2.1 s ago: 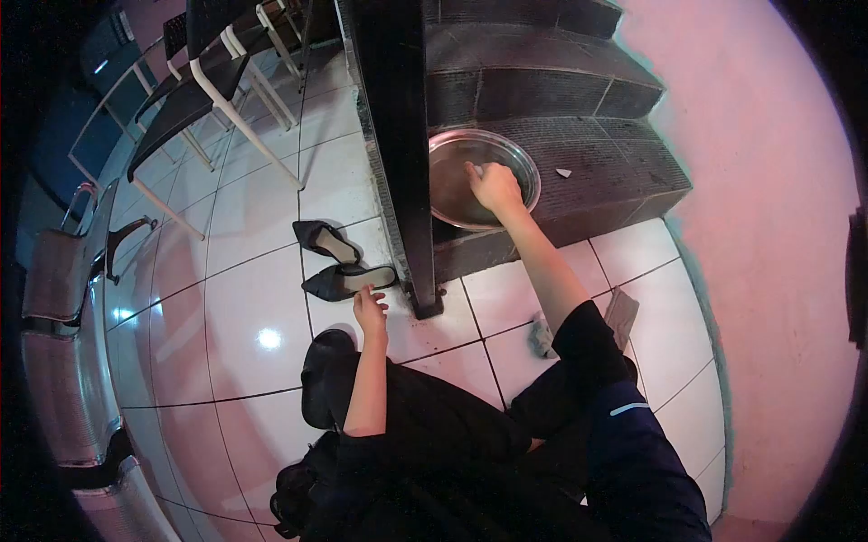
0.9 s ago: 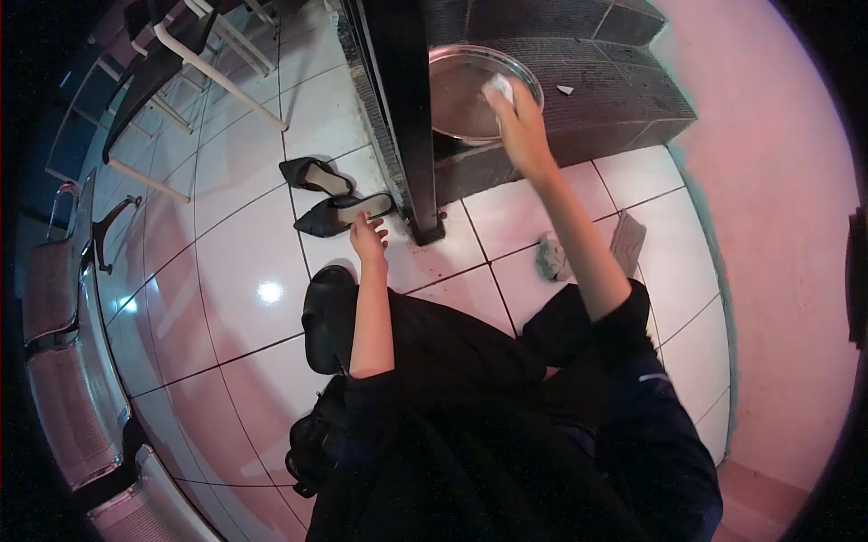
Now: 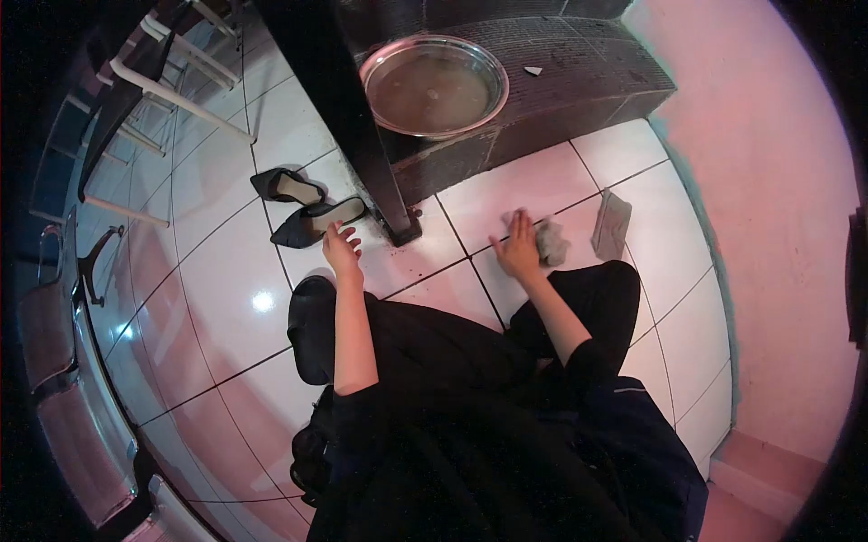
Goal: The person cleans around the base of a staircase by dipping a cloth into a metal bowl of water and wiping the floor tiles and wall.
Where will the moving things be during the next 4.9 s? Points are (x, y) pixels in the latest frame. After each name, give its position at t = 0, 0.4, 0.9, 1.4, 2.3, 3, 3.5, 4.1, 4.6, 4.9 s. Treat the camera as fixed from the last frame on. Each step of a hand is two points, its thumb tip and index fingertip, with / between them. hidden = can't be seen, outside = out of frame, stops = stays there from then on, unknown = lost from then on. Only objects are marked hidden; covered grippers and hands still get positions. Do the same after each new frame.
small white wiping cloth: (515, 221) (507, 206) (528, 213) (529, 203) (570, 156) (492, 187) (469, 221) (582, 169) (549, 193) (472, 224)
right hand: (489, 238)/(515, 210) (483, 220)/(506, 194) (509, 223)/(529, 201) (505, 214)/(528, 190) (553, 150)/(574, 145) (468, 203)/(490, 174) (456, 250)/(467, 214) (561, 164)/(588, 158) (519, 200)/(555, 183) (441, 252)/(474, 215)

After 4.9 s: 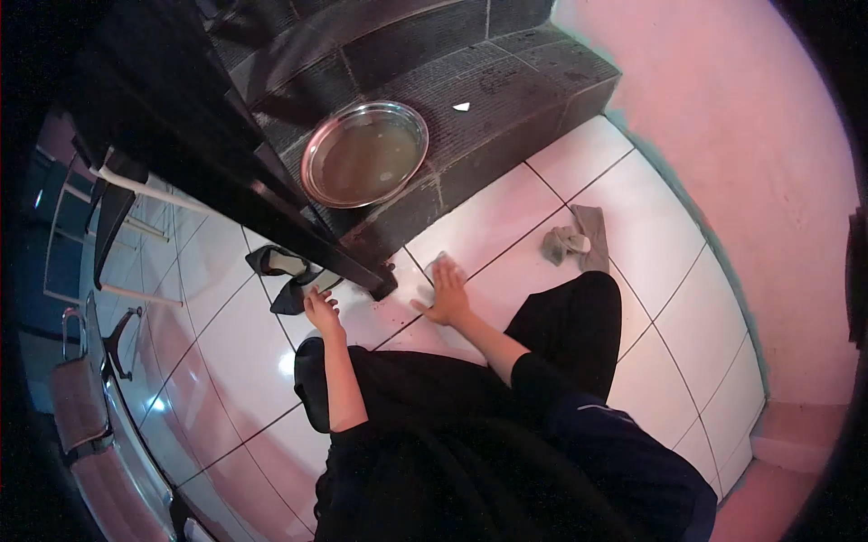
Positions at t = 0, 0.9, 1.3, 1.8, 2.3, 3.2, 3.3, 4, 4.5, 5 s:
small white wiping cloth: (442, 267) (534, 171) (487, 199) (429, 284) (470, 287) stops
pale green cloth bundle with a white end: (563, 244) (563, 244) (563, 244) (563, 244) (563, 244) (526, 162) (469, 133) (363, 151) (386, 118) (503, 150)
right hand: (414, 299)/(440, 258) (503, 181)/(532, 159) (452, 225)/(481, 189) (406, 326)/(418, 279) (488, 266)/(492, 246) (546, 163)/(541, 157) (494, 128)/(486, 120) (369, 160)/(358, 123) (386, 114)/(407, 98) (519, 147)/(510, 129)

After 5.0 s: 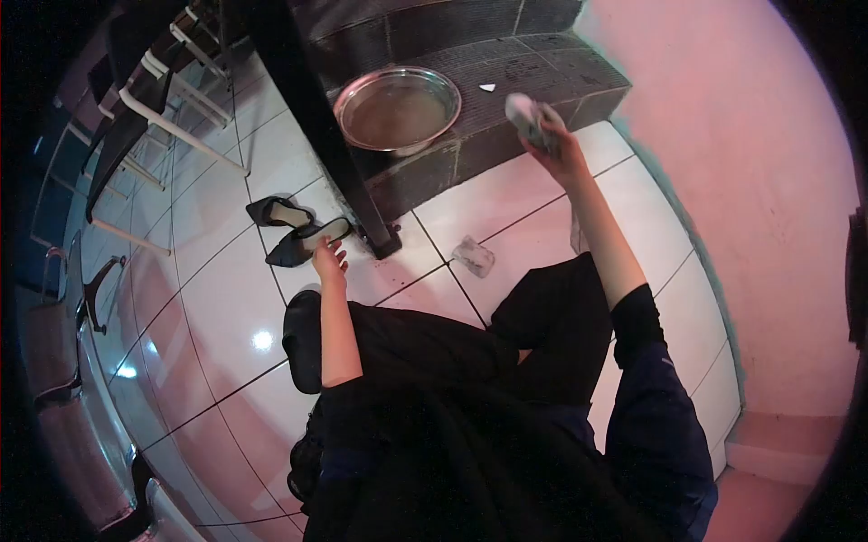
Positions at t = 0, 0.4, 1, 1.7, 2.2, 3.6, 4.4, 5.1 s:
pale green cloth bundle with a white end: (530, 122) (566, 211) (585, 208) (619, 154) (562, 198) (509, 193) stops
left hand: (323, 233)/(329, 233) (324, 237)/(329, 238) (323, 240)/(328, 239) (362, 237)/(370, 247) (389, 258)/(386, 270) (417, 250)/(407, 264) (414, 248)/(407, 254) (409, 248)/(402, 253)
right hand: (546, 119)/(538, 105) (580, 196)/(571, 192) (598, 192)/(589, 187) (632, 137)/(623, 137) (566, 184)/(569, 187) (512, 197)/(512, 179) (512, 192)/(518, 175) (504, 194)/(510, 177)

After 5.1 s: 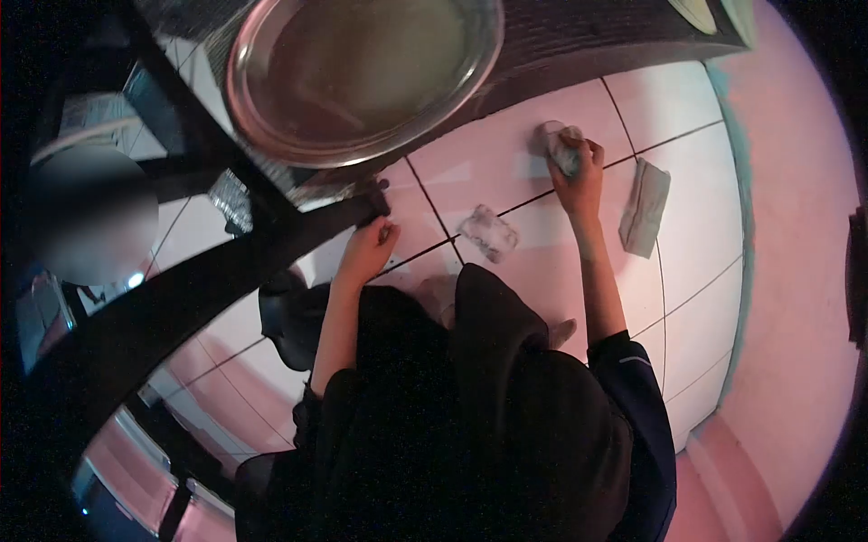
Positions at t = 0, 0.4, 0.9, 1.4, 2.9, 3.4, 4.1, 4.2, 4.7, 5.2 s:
pale green cloth bundle with a white end: (562, 148) (527, 157) (493, 158) (500, 161) (552, 132) (585, 119) (566, 126) (527, 144) (546, 133) (568, 134)
right hand: (551, 157)/(566, 134) (520, 167)/(536, 141) (487, 169)/(501, 140) (494, 173)/(507, 145) (559, 153)/(567, 123) (578, 132)/(594, 113) (558, 142)/(576, 119) (534, 167)/(539, 135) (553, 150)/(560, 127) (561, 140)/(576, 119)

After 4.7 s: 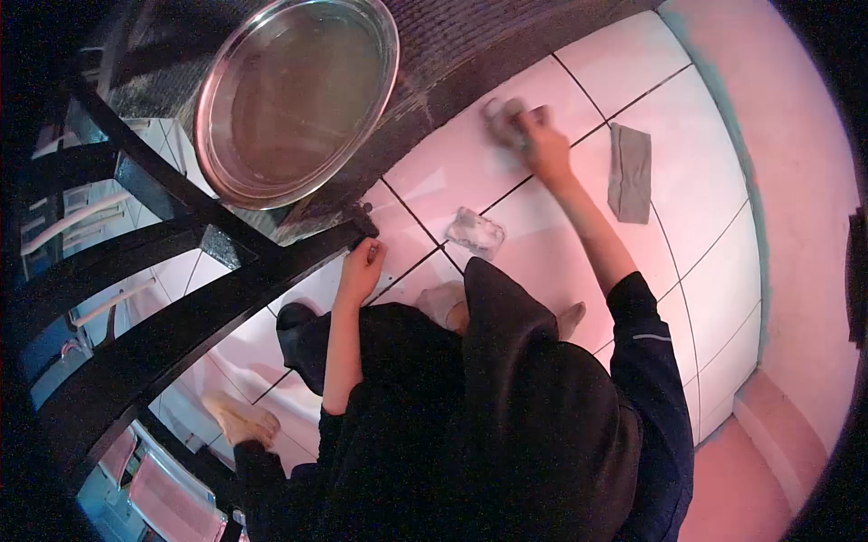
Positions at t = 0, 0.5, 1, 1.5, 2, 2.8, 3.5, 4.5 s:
pale green cloth bundle with a white end: (506, 123) (525, 119) (506, 140) (537, 126) (500, 160) (530, 142) (514, 180) (506, 183)
left hand: (385, 244)/(380, 246) (383, 245)/(377, 248) (385, 245)/(380, 247) (386, 246)/(381, 248) (386, 245)/(381, 247) (383, 248)/(378, 250) (371, 258)/(368, 258) (371, 276)/(368, 274)
right hand: (517, 138)/(517, 114) (520, 126)/(529, 102) (513, 157)/(511, 132) (532, 142)/(540, 116) (510, 178)/(507, 149) (522, 166)/(526, 137) (510, 190)/(519, 166) (498, 190)/(513, 165)

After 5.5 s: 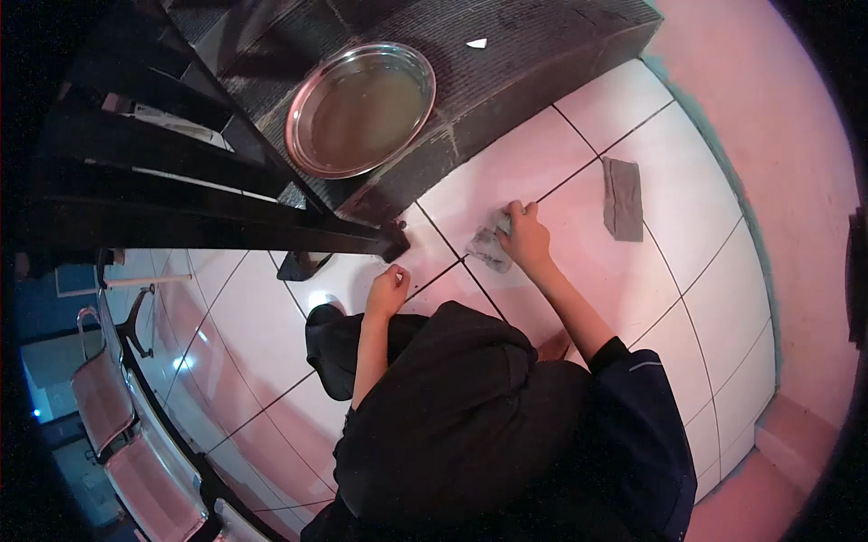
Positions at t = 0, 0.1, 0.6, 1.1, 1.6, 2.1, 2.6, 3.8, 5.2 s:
pale green cloth bundle with a white end: (502, 221) (499, 212) (488, 167) (493, 235) (474, 178) (487, 232) (469, 194) (497, 158) (440, 201)
right hand: (501, 230)/(511, 209) (497, 219)/(507, 199) (483, 171)/(494, 155) (491, 245)/(502, 222) (471, 185)/(479, 167) (486, 240)/(493, 217) (469, 202)/(475, 184) (490, 162)/(500, 147) (440, 211)/(440, 189)

